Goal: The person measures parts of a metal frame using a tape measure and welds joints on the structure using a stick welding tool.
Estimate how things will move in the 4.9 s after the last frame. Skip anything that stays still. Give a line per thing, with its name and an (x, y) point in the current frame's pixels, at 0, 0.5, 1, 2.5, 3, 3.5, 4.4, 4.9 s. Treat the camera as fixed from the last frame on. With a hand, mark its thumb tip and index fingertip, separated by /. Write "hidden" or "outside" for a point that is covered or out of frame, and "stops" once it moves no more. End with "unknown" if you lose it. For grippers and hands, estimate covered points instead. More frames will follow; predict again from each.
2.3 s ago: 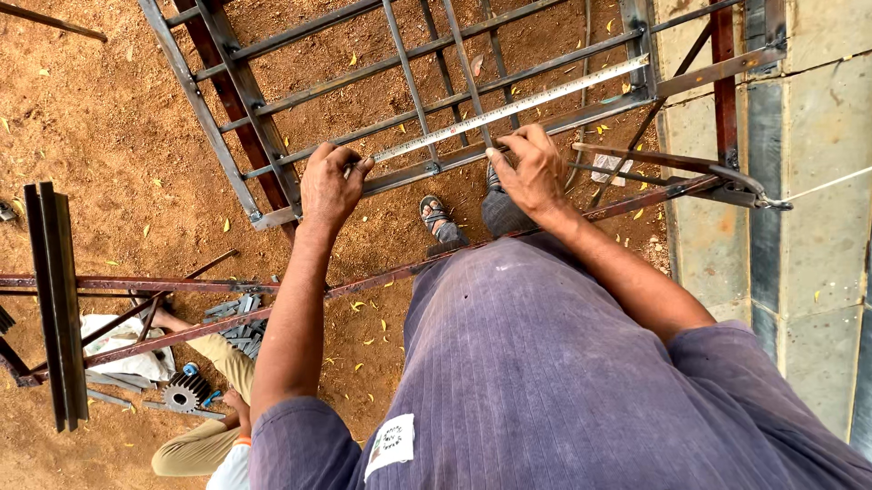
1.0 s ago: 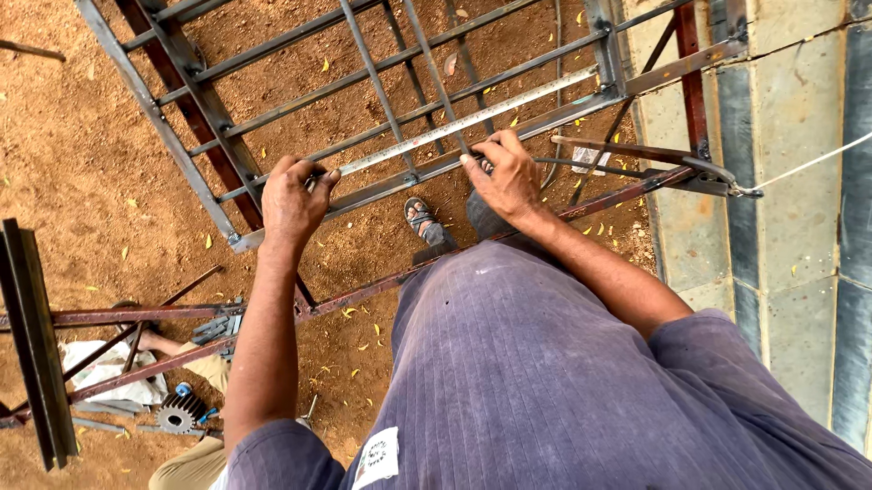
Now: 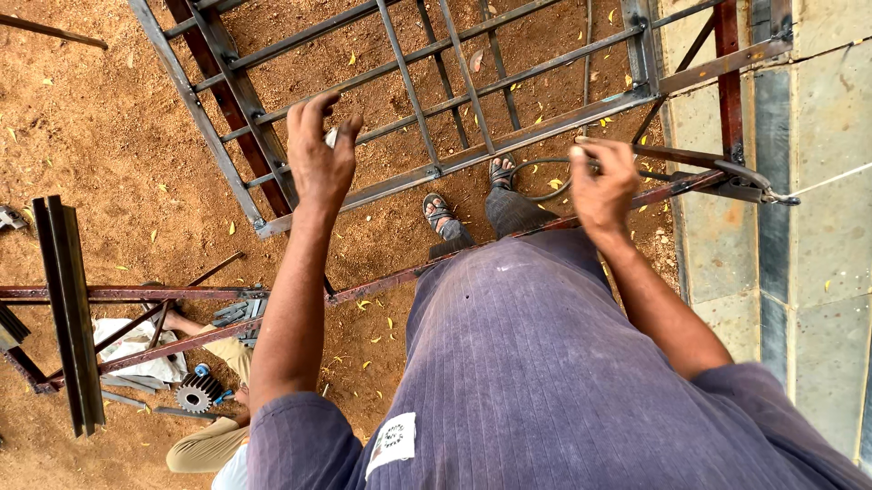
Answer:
welding electrode holder with rod: (730, 186) (726, 173) (716, 186) (634, 374) (629, 369) stops
left hand: (359, 117)/(338, 98) (445, 13)/(418, 9) (440, 23)/(405, 4) outside/(429, 3) outside/(430, 1) outside/(429, 0) outside outside
right hand: (578, 156)/(581, 151) (690, 170)/(712, 195) (700, 161)/(701, 186) (582, 376)/(658, 339) (577, 375)/(651, 335) stops

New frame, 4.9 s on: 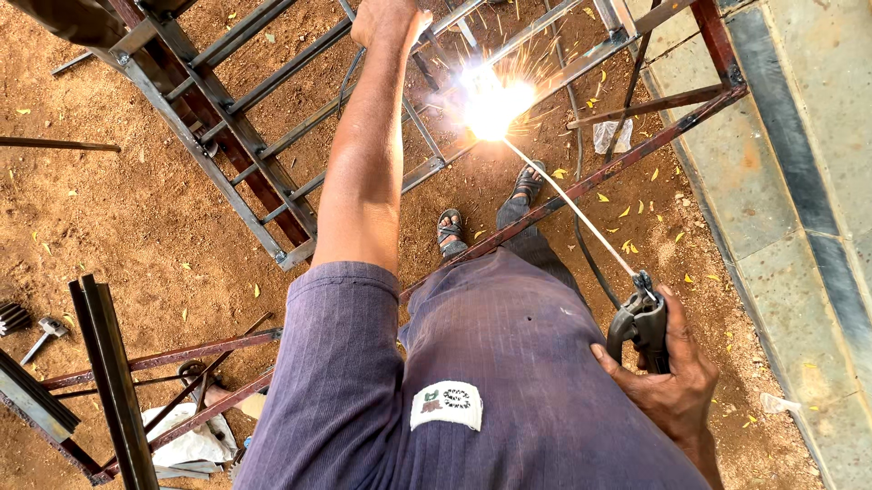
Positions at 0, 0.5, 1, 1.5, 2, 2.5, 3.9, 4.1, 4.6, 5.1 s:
tape measure: hidden hidden hidden hidden hidden (445, 42) outside outside outside outside
welding electrode holder with rod: (647, 327) (657, 324) (775, 265) (780, 146) (703, 129) (709, 89) stops
left hand: (427, 12)/(401, 15) (429, 14)/(404, 11) (429, 20)/(400, 16) (429, 20)/(395, 16) (396, 28)/(377, 27) (483, 63)/outside outside outside outside outside
right hand: (599, 350)/(668, 289) (607, 346)/(680, 287) (721, 259)/(781, 253) (753, 121)/(789, 138) (674, 114)/(700, 127) (607, 97)/(598, 93) outside outside outside outside

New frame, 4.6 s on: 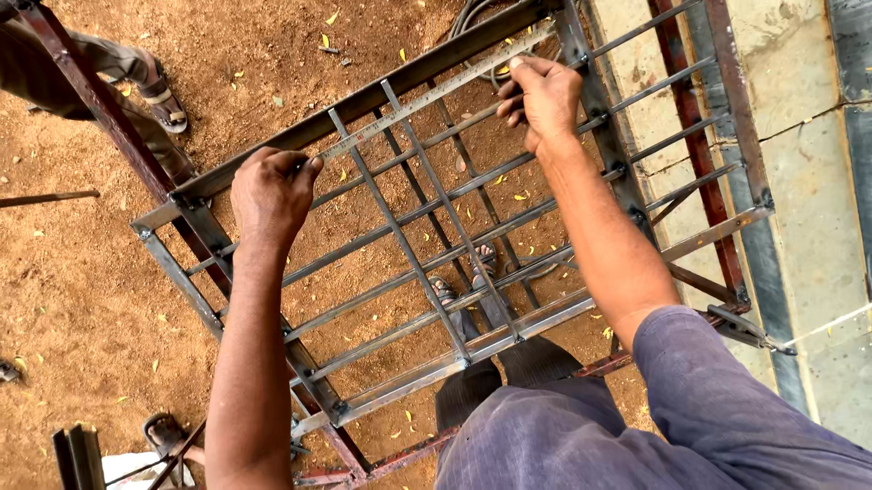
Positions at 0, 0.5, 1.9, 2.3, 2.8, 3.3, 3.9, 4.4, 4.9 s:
tape measure: (297, 166) (309, 151) (311, 146) (355, 200) hidden hidden hidden hidden hidden
welding electrode holder with rod: (738, 328) (738, 328) (738, 328) (738, 328) (738, 328) (738, 328) (724, 321) (836, 339) (583, 326)
left hand: (320, 161)/(307, 161) (328, 145)/(317, 147) (330, 143)/(319, 148) (387, 183)/(367, 172) (458, 181)/(432, 189) (425, 175)/(419, 178) (399, 172)/(390, 176) (439, 191)/(422, 193) (427, 191)/(425, 198)
right hand: (516, 67)/(514, 61) (420, 138)/(436, 120) (423, 130)/(432, 125) (426, 128)/(433, 123) (421, 124)/(431, 118) (545, 212)/(551, 199) (713, 298)/(699, 294) (785, 329)/(850, 312) (538, 308)/(589, 240)

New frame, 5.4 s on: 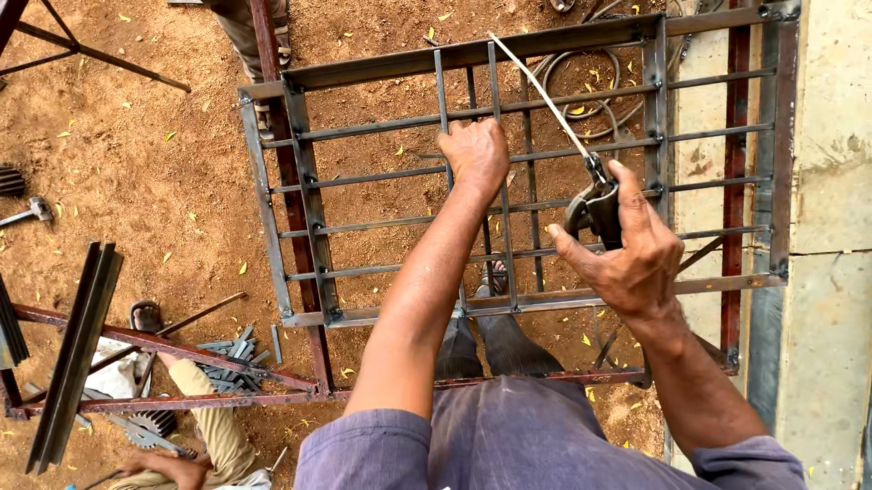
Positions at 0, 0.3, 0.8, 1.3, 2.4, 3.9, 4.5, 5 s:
tape measure: hidden hidden hidden hidden hidden (537, 238) (599, 61) (581, 48)
welding electrode holder with rod: (599, 208) (596, 206) (598, 206) (598, 207) (713, 391) (718, 372) stops
left hand: (486, 142)/(485, 151) (490, 142)/(487, 144) (491, 145)/(487, 143) (491, 147)/(488, 145) (469, 140)/(468, 143) (518, 227)/(516, 239) (471, 124)/(443, 116) (478, 107)/(456, 103)
right hand: (552, 225)/(614, 159) (551, 227)/(610, 160) (554, 227)/(609, 162) (554, 228)/(606, 163) (714, 364)/(758, 407) (540, 254)/(525, 218) (594, 79)/(590, 79) (572, 70)/(570, 64)

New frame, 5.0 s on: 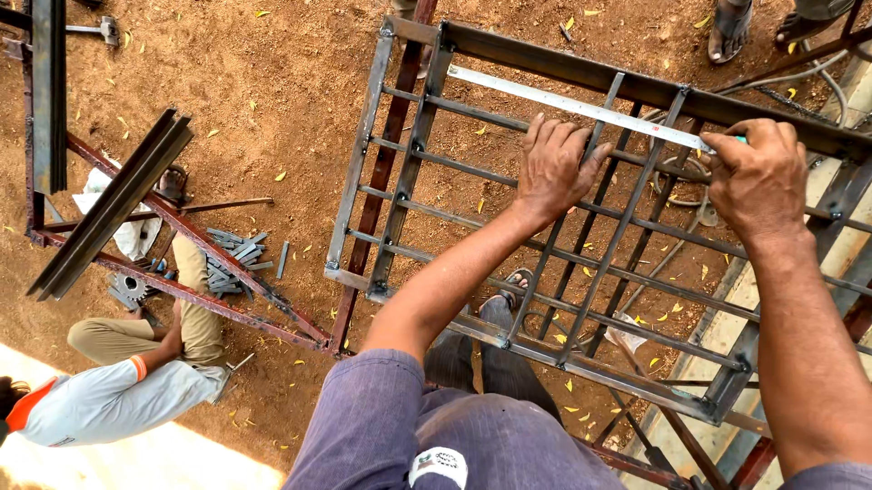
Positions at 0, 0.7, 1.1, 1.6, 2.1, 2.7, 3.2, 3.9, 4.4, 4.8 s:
tape measure: (732, 144) (731, 140) (740, 136) (743, 136) (740, 139) (726, 139) (724, 140) (714, 135) (597, 148) (575, 138)
left hand: (608, 150)/(586, 132) (605, 137)/(586, 138) (605, 135)/(586, 134) (604, 135)/(586, 138) (608, 137)/(593, 133) (603, 137)/(586, 131) (604, 138)/(588, 133) (621, 160)/(582, 109) (580, 160)/(592, 123) (558, 145)/(580, 111)
right hand: (709, 159)/(711, 152) (711, 153)/(710, 148) (718, 151)/(719, 145) (721, 148)/(722, 144) (720, 151)/(716, 144) (717, 148)/(709, 144) (717, 147)/(709, 145) (691, 140)/(709, 107) (597, 157)/(627, 109) (634, 359)/(642, 352)

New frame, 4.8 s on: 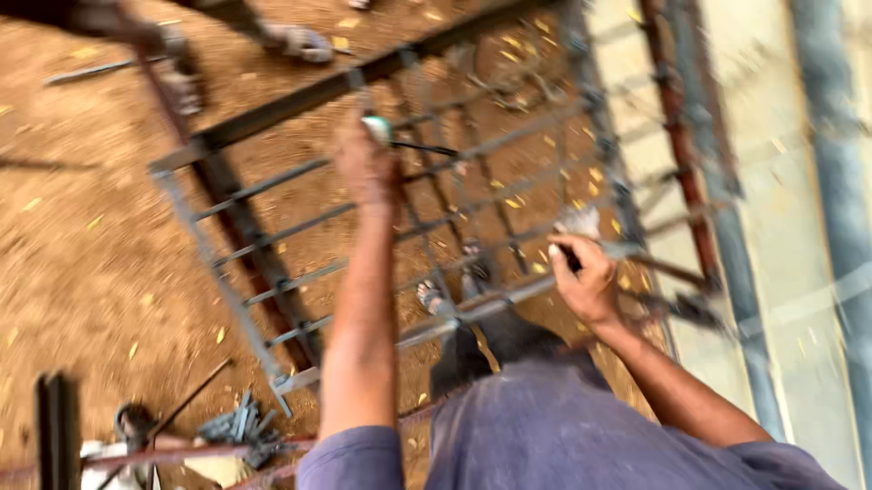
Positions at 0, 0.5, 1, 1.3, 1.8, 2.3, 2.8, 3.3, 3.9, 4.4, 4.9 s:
tape measure: (376, 129) (362, 120) (385, 122) (390, 126) (390, 122) stops
welding electrode holder with rod: (698, 312) (685, 313) (781, 310) (755, 206) (503, 175) (496, 170) (504, 169) (497, 166) (500, 166) (505, 165) (626, 174)
left hand: (371, 144)/(357, 109) (360, 136)/(355, 111) (386, 131)/(361, 98) (396, 134)/(365, 103) (400, 139)/(368, 103) (404, 129)/(371, 102) (401, 134)/(371, 102) (402, 133)/(371, 102) (395, 133)/(368, 102) (395, 138)/(368, 103) (399, 128)/(364, 99)
right hand: (554, 250)/(555, 240) (677, 295)/(683, 315) (753, 292)/(802, 299) (701, 244)/(743, 209) (486, 211)/(517, 116) (478, 205)/(508, 113) (486, 200)/(513, 111) (483, 204)/(506, 110) (487, 202)/(509, 108) (488, 201)/(514, 108) (593, 201)/(643, 135)

